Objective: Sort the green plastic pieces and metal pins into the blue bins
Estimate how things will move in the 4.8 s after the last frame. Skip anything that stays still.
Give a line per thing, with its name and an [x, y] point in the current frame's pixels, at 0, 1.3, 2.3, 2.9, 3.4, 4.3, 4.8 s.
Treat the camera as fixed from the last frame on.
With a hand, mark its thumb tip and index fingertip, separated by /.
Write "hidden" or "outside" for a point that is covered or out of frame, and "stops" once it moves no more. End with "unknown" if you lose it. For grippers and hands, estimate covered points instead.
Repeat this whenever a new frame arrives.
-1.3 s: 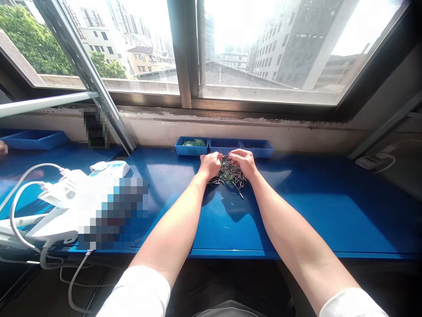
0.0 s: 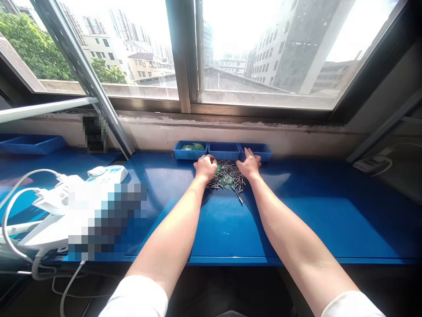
small metal pin: hidden [224, 163] [224, 160] [237, 146] hidden hidden hidden
right hand: [239, 161]/[245, 148] [225, 163]/[225, 165] [230, 156]/[227, 159] [241, 151]/[240, 148] [245, 158]/[249, 149] [228, 166]/[227, 168] [225, 167]/[224, 167]

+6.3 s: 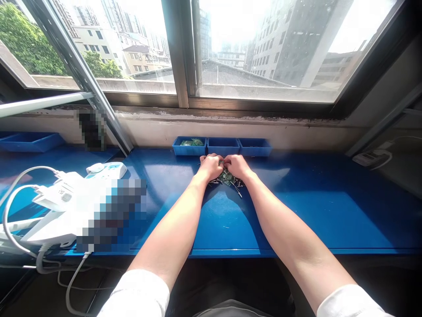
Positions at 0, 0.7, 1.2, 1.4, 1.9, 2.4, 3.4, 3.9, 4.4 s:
small metal pin: hidden [223, 157] [225, 156] [225, 156] [242, 141] hidden hidden hidden hidden
left hand: [222, 163]/[225, 161] [221, 158]/[223, 161] [218, 158]/[223, 161] [220, 157]/[223, 160] [209, 154]/[211, 152] [212, 156]/[213, 154] [215, 159]/[215, 156] [223, 159]/[227, 156] [221, 157]/[224, 157]
right hand: [226, 165]/[223, 164] [225, 156]/[225, 159] [227, 152]/[227, 156] [229, 152]/[227, 155] [241, 151]/[243, 143] [243, 152]/[249, 141] [224, 164]/[223, 164] [226, 154]/[225, 152] [225, 154]/[225, 151]

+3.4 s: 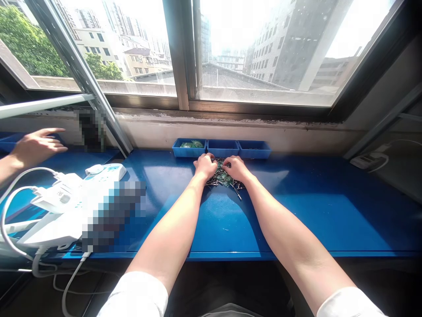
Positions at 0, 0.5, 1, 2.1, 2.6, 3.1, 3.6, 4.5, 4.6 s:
small metal pin: hidden [224, 155] [223, 155] [234, 146] hidden hidden hidden hidden hidden
left hand: [215, 161]/[214, 158] [222, 161]/[227, 158] [221, 159]/[224, 159] [211, 158]/[215, 157] [213, 159]/[215, 158] [217, 161]/[217, 159] [218, 162]/[218, 160] [221, 160]/[223, 162] [222, 159]/[223, 163]
right hand: [223, 166]/[222, 166] [226, 156]/[224, 154] [225, 156]/[225, 153] [231, 156]/[233, 147] [230, 158]/[234, 148] [223, 165]/[225, 163] [224, 165]/[224, 167] [226, 157]/[226, 163] [226, 156]/[226, 163]

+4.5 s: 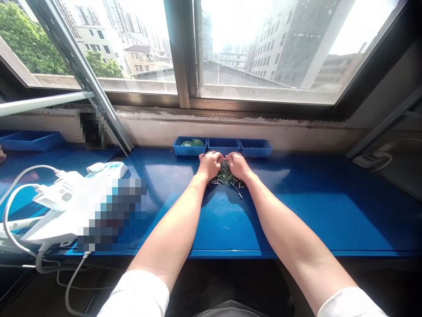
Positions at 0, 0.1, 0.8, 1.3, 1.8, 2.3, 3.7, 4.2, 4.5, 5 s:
small metal pin: [224, 157] [224, 157] [223, 156] [238, 142] hidden hidden hidden hidden hidden hidden
left hand: [222, 158]/[224, 160] [222, 157]/[223, 161] [219, 152]/[220, 162] [215, 155]/[215, 156] [216, 157]/[215, 158] [217, 159]/[216, 158] [222, 159]/[228, 153] [222, 158]/[224, 158] [222, 155]/[225, 156] [221, 154]/[220, 149]
right hand: [227, 156]/[227, 161] [227, 155]/[227, 162] [227, 155]/[225, 156] [235, 156]/[238, 144] [234, 160]/[241, 145] [222, 164]/[225, 161] [225, 155]/[223, 155] [226, 154]/[227, 155] [227, 152]/[227, 157] [230, 152]/[229, 150]

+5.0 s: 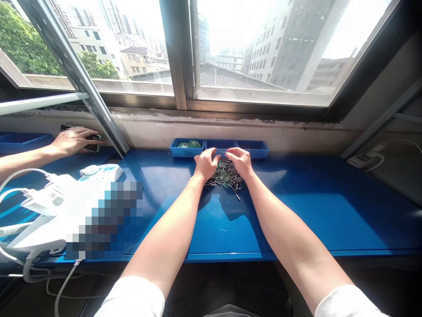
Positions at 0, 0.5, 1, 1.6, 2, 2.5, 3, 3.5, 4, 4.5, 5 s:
left hand: [218, 156]/[217, 150] [214, 158]/[214, 154] [215, 160]/[215, 156] [216, 162]/[215, 160] [215, 159]/[216, 156] [221, 161]/[224, 155] [220, 156]/[223, 156] [213, 151]/[214, 150] [207, 154]/[209, 153] [211, 158]/[211, 155] [214, 160]/[214, 159]
right hand: [227, 153]/[226, 152] [241, 155]/[245, 144] [229, 160]/[229, 155] [222, 165]/[221, 166] [222, 159]/[219, 160] [224, 156]/[224, 156] [223, 154]/[224, 155] [228, 153]/[226, 152] [242, 154]/[245, 143] [227, 161]/[226, 156] [220, 166]/[222, 167]

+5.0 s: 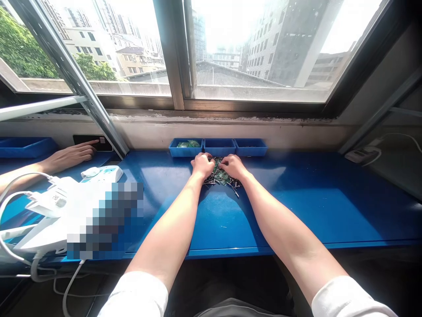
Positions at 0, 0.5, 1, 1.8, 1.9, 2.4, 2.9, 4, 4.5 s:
small metal pin: hidden hidden [220, 155] [220, 154] [221, 154] [232, 144] hidden hidden hidden
left hand: [213, 159]/[212, 158] [213, 160]/[213, 158] [218, 157]/[222, 154] [218, 155]/[220, 155] [218, 155]/[219, 152] [211, 156]/[212, 153] [213, 158]/[214, 155] [218, 159]/[222, 156] [215, 156]/[219, 156]
right hand: [219, 164]/[221, 166] [220, 164]/[220, 167] [222, 157]/[219, 158] [223, 154]/[222, 155] [225, 153]/[224, 153] [230, 153]/[231, 143] [229, 155]/[228, 148] [223, 158]/[220, 160] [221, 157]/[221, 156]

